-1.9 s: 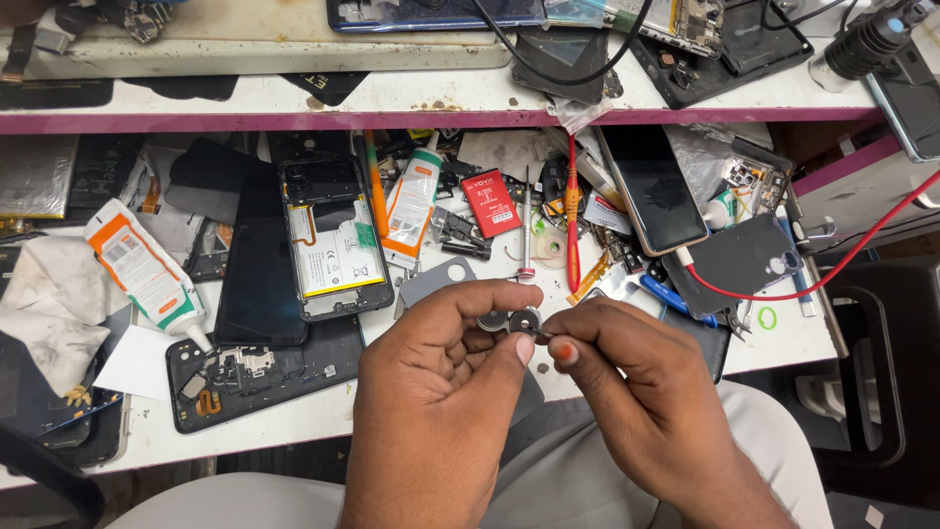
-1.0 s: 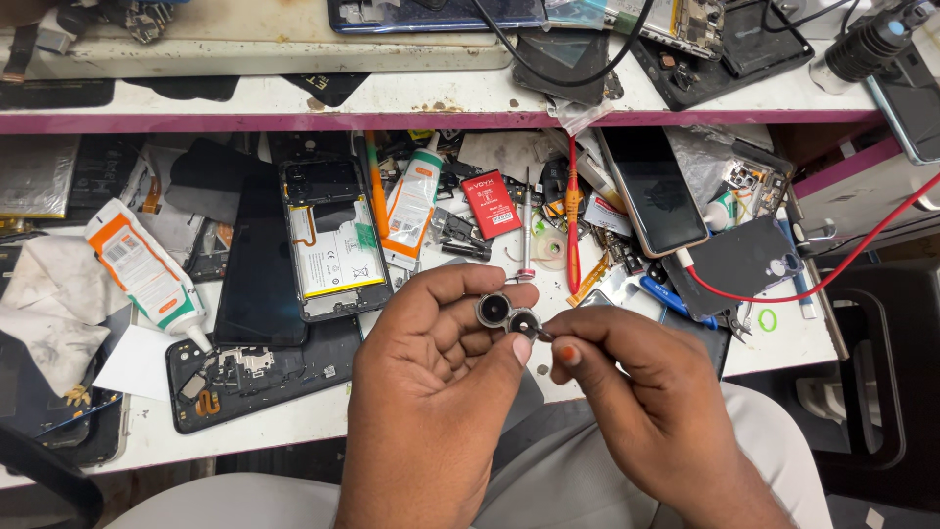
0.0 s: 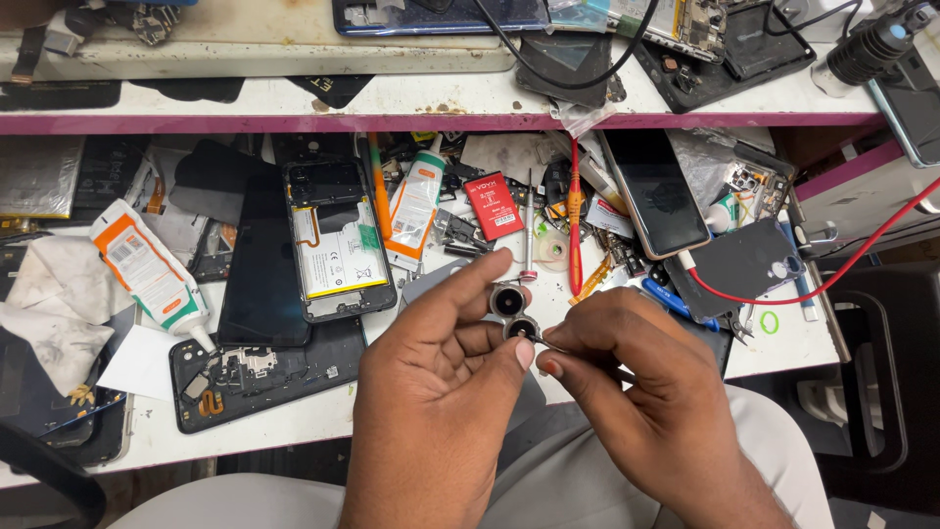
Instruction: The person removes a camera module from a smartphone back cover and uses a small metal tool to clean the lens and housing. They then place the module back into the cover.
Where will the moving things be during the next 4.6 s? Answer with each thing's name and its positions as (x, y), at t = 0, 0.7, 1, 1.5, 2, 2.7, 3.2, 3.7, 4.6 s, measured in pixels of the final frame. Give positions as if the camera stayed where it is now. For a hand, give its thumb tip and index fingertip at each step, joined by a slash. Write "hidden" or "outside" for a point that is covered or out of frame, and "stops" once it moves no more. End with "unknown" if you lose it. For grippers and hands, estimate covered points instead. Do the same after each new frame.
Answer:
metal tweezers: (579, 357) (572, 349) (556, 346) (552, 343) (554, 342) (570, 349) (571, 344) (591, 366) (609, 340)
left hand: (526, 356)/(505, 261) (524, 346)/(520, 269) (521, 347)/(519, 275) (525, 347)/(529, 279) (541, 358)/(544, 285) (530, 341)/(523, 265) (534, 340)/(526, 271) (542, 349)/(530, 293) (552, 360)/(529, 291)
right hand: (552, 363)/(561, 344) (555, 357)/(555, 343) (551, 364)/(548, 336) (560, 353)/(551, 341) (560, 350)/(554, 338) (557, 357)/(552, 336) (556, 350)/(558, 332) (558, 365)/(550, 356) (585, 344)/(594, 324)

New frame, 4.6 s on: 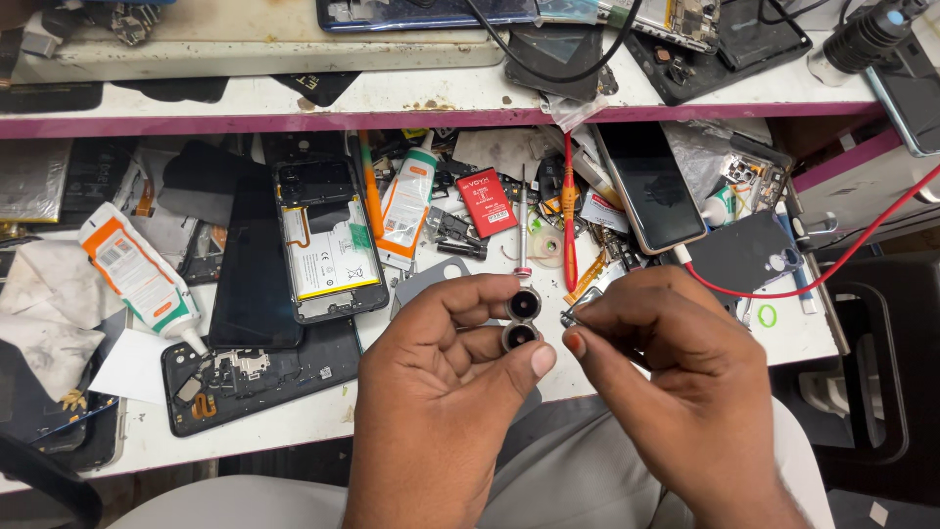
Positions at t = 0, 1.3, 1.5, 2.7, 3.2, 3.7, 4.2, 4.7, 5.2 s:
dual-lens camera module: (523, 320) (515, 342) (523, 346) (520, 326) (524, 320) (524, 317) (532, 320) stops
metal tweezers: (602, 338) (573, 357) (563, 361) (561, 333) (562, 325) (564, 326) (564, 328) (587, 335) (586, 336)
left hand: (545, 359)/(521, 289) (539, 348)/(527, 316) (545, 359)/(535, 327) (544, 346)/(522, 291) (537, 340)/(525, 284) (532, 345)/(521, 306) (544, 344)/(538, 305) (546, 355)/(541, 297) (548, 354)/(540, 299)
right hand: (579, 342)/(587, 322) (565, 370)/(565, 350) (566, 374)/(570, 365) (578, 347)/(577, 324) (574, 345)/(576, 320) (581, 337)/(572, 314) (575, 341)/(574, 325) (571, 342)/(585, 321) (572, 343)/(577, 318)

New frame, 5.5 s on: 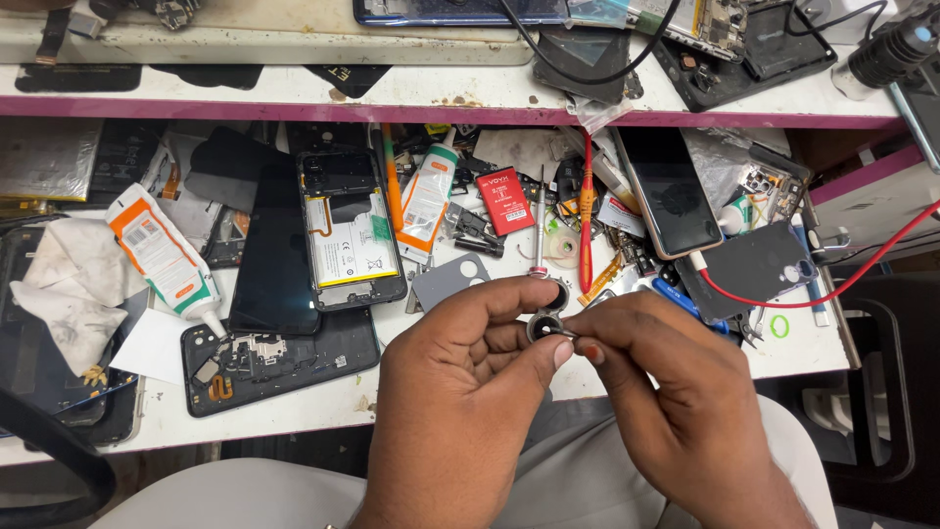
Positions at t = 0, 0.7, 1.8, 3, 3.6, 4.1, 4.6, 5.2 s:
metal tweezers: (573, 336) (585, 343) (576, 345) (615, 340) (582, 329) (609, 340) (581, 335) (579, 333)
left hand: (563, 349)/(556, 291) (554, 341)/(547, 318) (549, 335)/(543, 315) (557, 350)/(549, 290) stops
right hand: (596, 345)/(578, 324) (579, 358)/(583, 328) (573, 360)/(573, 339) (590, 341)/(591, 313) (589, 337)/(583, 325) (589, 346)/(595, 325) (593, 340)/(585, 332) (597, 340)/(587, 326)

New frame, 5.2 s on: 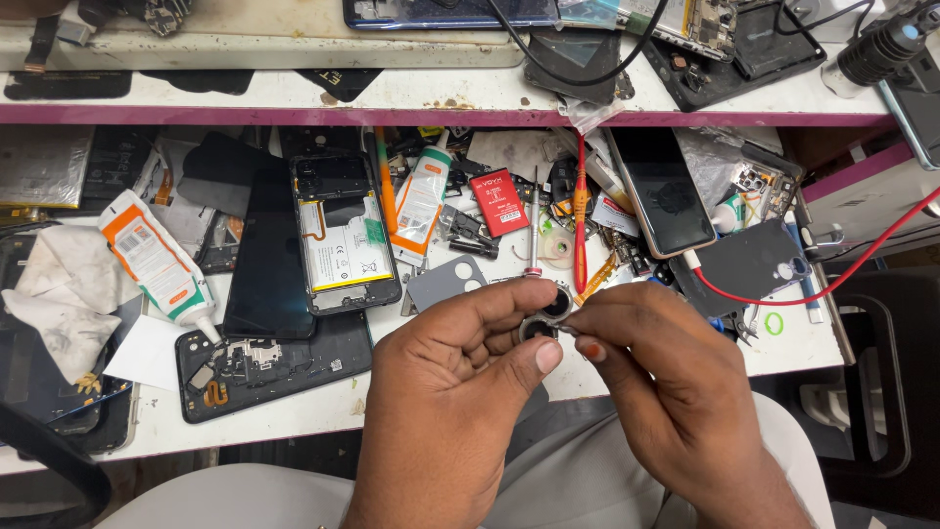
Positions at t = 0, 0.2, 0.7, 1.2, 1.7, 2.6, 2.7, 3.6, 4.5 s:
dual-lens camera module: (546, 316) (546, 315) (547, 314) (546, 312) (545, 312) (547, 312) (551, 321) (547, 333) (456, 279)
metal tweezers: (573, 332) (573, 331) (573, 329) (578, 330) (600, 343) (652, 305) (675, 303) (701, 373) (380, 371)
left hand: (556, 352)/(548, 294) (558, 350)/(553, 290) (557, 357)/(547, 280) (569, 349)/(557, 273) (560, 359)/(544, 279) (573, 358)/(557, 282) (569, 369)/(557, 294) (561, 363)/(562, 319) (296, 285)/(437, 264)
right hand: (591, 339)/(580, 325) (591, 339)/(577, 323) (594, 339)/(575, 320) (588, 342)/(583, 322) (582, 350)/(590, 322) (666, 321)/(649, 317) (690, 316)/(668, 305) (768, 276)/(720, 265) (476, 432)/(496, 429)

